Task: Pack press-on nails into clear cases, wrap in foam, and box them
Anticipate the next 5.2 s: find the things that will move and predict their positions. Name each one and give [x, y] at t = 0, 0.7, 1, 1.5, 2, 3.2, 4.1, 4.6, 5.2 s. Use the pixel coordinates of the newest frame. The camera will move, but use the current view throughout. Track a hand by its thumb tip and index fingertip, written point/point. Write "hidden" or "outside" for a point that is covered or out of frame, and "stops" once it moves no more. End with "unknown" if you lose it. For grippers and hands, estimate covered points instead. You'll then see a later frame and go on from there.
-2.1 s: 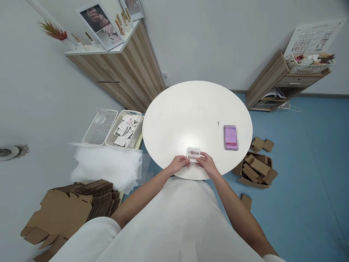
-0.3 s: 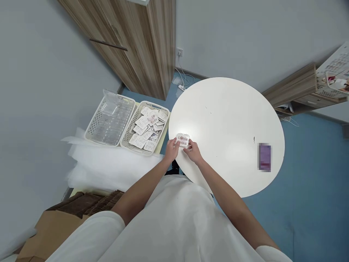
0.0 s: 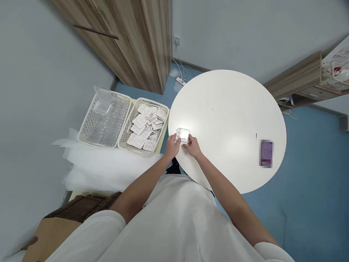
white foam wrapping sheet: hidden hidden hidden hidden hidden [159, 158] [155, 152] [154, 153] [168, 142]
left hand: [180, 139]/[177, 134] [179, 152]/[170, 145] [176, 173]/[167, 167] [160, 199]/[155, 192] [150, 203]/[146, 193] [135, 172]/[132, 166] [116, 178]/[124, 178] [137, 196]/[135, 186] [155, 187]/[146, 180]
right hand: [183, 145]/[186, 137] [189, 161]/[193, 146] [192, 176]/[189, 164] [175, 186]/[172, 178] [154, 187]/[155, 174] [131, 169]/[132, 161] [134, 165]/[137, 156] [116, 182]/[117, 172] [177, 176]/[177, 169]

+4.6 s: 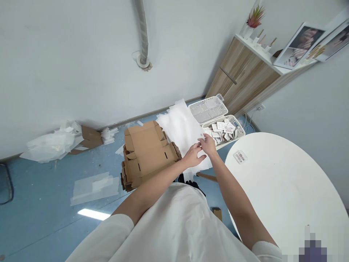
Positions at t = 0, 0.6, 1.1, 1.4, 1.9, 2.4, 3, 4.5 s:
clear case of press-on nails: [240, 156] [240, 156] [240, 156] [240, 156] [240, 156] [240, 156] [239, 156] [253, 219]
white foam wrapping sheet: [198, 151] [213, 155] [235, 183] [231, 185] stops
left hand: [205, 157]/[207, 151] [206, 166]/[199, 158] [242, 189]/[242, 181] [245, 193]/[244, 184] [246, 194]/[244, 184] [247, 208]/[252, 199] [239, 158]/[234, 151] [254, 219]/[250, 217]
right hand: [200, 139]/[200, 136] [241, 170]/[238, 168] [275, 230]/[269, 227] [268, 234]/[267, 229] [269, 233]/[276, 228] [262, 228]/[263, 221] [244, 172]/[246, 167] [250, 230]/[253, 222]

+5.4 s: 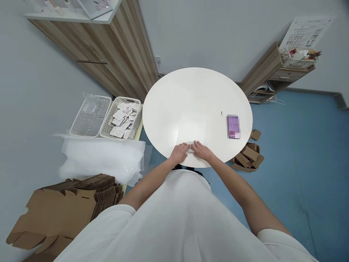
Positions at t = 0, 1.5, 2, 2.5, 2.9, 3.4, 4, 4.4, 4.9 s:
white foam wrapping sheet: [190, 138] [195, 144] [193, 147] [190, 145] [190, 145] [189, 146] [190, 143] [190, 145] [188, 142]
left hand: [186, 155]/[190, 146] [185, 146]/[186, 148] [187, 146]/[188, 148] [184, 143]/[185, 145] [186, 150]/[186, 148] [185, 152]/[186, 150] [186, 161]/[190, 152] [183, 155]/[186, 153] [184, 149]/[187, 146]
right hand: [196, 152]/[191, 147] [200, 149]/[196, 151] [195, 154]/[196, 153] [195, 148]/[194, 146] [194, 153]/[193, 151] [196, 152]/[193, 149] [190, 162]/[188, 155] [192, 155]/[194, 145] [194, 149]/[192, 146]

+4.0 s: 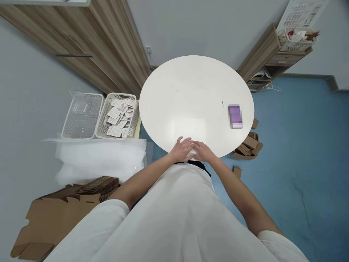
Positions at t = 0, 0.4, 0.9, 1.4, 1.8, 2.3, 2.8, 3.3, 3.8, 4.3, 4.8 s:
white foam wrapping sheet: [190, 136] [190, 137] [189, 134] [188, 131] [191, 130] [190, 131] [191, 131] [200, 127] [199, 129] [192, 131] [190, 132]
left hand: [191, 154]/[194, 146] [187, 149]/[189, 146] [188, 143]/[190, 140] [178, 134]/[178, 135] [179, 134]/[179, 127] [185, 140]/[189, 134] [187, 140]/[191, 134] [199, 140]/[203, 133] [203, 148]/[206, 140] unknown
right hand: [194, 156]/[191, 148] [197, 149]/[197, 138] [197, 142]/[195, 139] [195, 133]/[194, 131] [203, 134]/[204, 127] [199, 136]/[205, 131] [203, 134]/[206, 136] [208, 134]/[209, 134] [208, 137]/[206, 130] [200, 140]/[198, 130] [199, 141]/[197, 130]

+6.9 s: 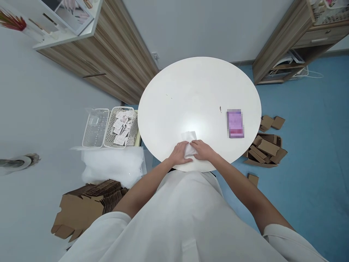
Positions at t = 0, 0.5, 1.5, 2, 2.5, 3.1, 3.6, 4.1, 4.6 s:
white foam wrapping sheet: [189, 142] [187, 142] [188, 141] [158, 131] [149, 124] stops
flat brown cardboard box blank: [76, 214] [76, 214] [76, 214] [76, 214] [76, 214] [76, 214] [76, 214] [76, 214] [84, 216]
left hand: [192, 160]/[191, 145] [186, 147]/[183, 145] [183, 146]/[182, 142] [153, 138]/[153, 133] [140, 130]/[142, 127] [143, 137]/[142, 133] [148, 156]/[147, 153] [119, 186]/[119, 180] [81, 243]/[79, 238]
right hand: [195, 156]/[189, 146] [189, 144]/[191, 145] [192, 145]/[194, 139] [158, 142]/[162, 131] unknown

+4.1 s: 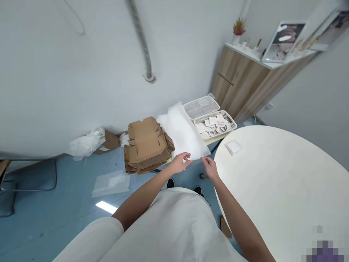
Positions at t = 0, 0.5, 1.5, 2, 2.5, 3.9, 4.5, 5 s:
flat brown cardboard box blank: [146, 142] [146, 141] [148, 137] [146, 139] [146, 139] [249, 198] [258, 194] [257, 194]
left hand: [191, 161]/[192, 156] [136, 154]/[136, 149] [145, 156]/[146, 156] [140, 153]/[143, 156] [142, 160]/[146, 162] [226, 186]/[227, 185] [236, 178]/[238, 170] [231, 190]/[240, 192]
right hand: [203, 159]/[201, 160] [164, 147]/[164, 139] [165, 139]/[165, 138] [156, 159]/[154, 159] [162, 143]/[166, 139] unknown

